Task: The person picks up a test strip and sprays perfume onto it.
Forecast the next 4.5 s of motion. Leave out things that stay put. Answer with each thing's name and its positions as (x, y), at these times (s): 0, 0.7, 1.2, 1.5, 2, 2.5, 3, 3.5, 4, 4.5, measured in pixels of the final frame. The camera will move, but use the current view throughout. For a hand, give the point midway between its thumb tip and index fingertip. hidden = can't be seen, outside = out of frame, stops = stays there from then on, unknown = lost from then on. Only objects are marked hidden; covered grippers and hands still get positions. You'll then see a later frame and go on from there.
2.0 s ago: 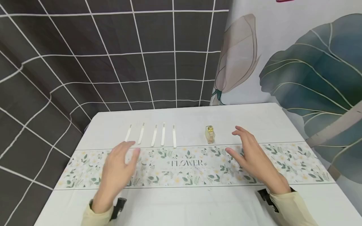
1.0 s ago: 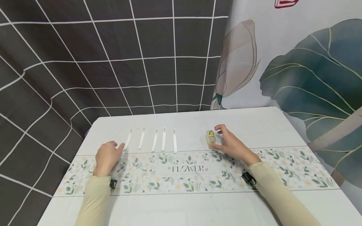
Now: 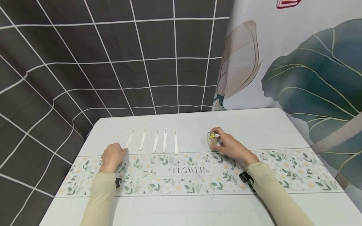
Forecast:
white paper test strip: (130, 140) (131, 139) (130, 130) (132, 125) (145, 125) (150, 125) stops
small glass perfume bottle with gold sprayer: (212, 140) (213, 141) (216, 127) (218, 117) (213, 113) (201, 112) (193, 114) (192, 116) stops
left hand: (125, 153) (124, 154) (123, 144) (125, 142) (133, 143) (137, 144) (142, 146) stops
right hand: (213, 139) (213, 139) (217, 123) (222, 112) (214, 106) (199, 104) (191, 107) (188, 110) stops

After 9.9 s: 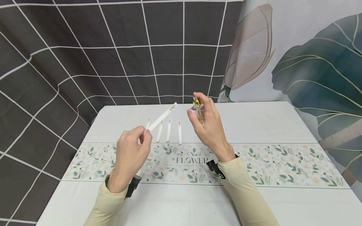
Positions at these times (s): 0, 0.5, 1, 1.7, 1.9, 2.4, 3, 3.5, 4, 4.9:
white paper test strip: (162, 117) (162, 117) (163, 118) (162, 117) (162, 117) (162, 118) (162, 117) (162, 117) (143, 107) (128, 115)
small glass perfume bottle with gold sprayer: (198, 109) (197, 109) (198, 110) (197, 110) (197, 110) (196, 110) (197, 110) (197, 111) (201, 107) (211, 121)
left hand: (147, 138) (147, 138) (148, 139) (148, 138) (147, 138) (147, 139) (147, 139) (147, 139) (131, 126) (127, 128)
right hand: (194, 102) (193, 102) (193, 103) (193, 103) (192, 103) (192, 104) (192, 103) (193, 103) (199, 99) (209, 114)

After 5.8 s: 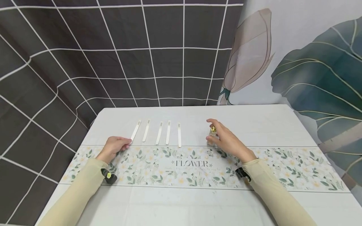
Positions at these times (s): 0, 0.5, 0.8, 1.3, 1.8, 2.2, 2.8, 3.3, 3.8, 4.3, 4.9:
white paper test strip: (146, 131) (146, 131) (146, 131) (146, 131) (147, 130) (146, 130) (126, 109) (139, 113) hidden hidden hidden
small glass perfume bottle with gold sprayer: (212, 134) (212, 136) (212, 136) (212, 136) (212, 136) (213, 136) (219, 119) (218, 109) (215, 107) (212, 110) (209, 112)
left hand: (131, 142) (133, 144) (130, 138) (139, 139) (144, 143) (144, 142) (133, 127) (143, 132) (153, 141) (159, 147) (162, 150)
right hand: (209, 129) (209, 133) (209, 133) (209, 134) (209, 133) (211, 132) (219, 113) (218, 102) (211, 100) (208, 103) (205, 105)

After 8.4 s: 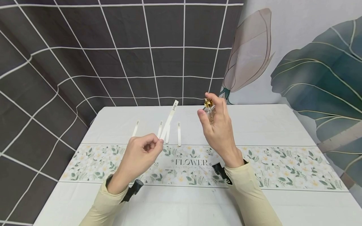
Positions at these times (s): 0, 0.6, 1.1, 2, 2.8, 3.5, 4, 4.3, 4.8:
white paper test strip: hidden hidden (169, 120) (168, 118) (135, 99) (141, 115) (147, 126) (148, 128) (148, 133)
small glass perfume bottle with gold sprayer: (209, 109) (211, 109) (212, 108) (213, 109) (214, 115) (218, 126) (213, 132) (211, 133) (212, 136)
right hand: (205, 102) (207, 101) (208, 102) (211, 101) (214, 109) (217, 122) (212, 129) (209, 130) (210, 133)

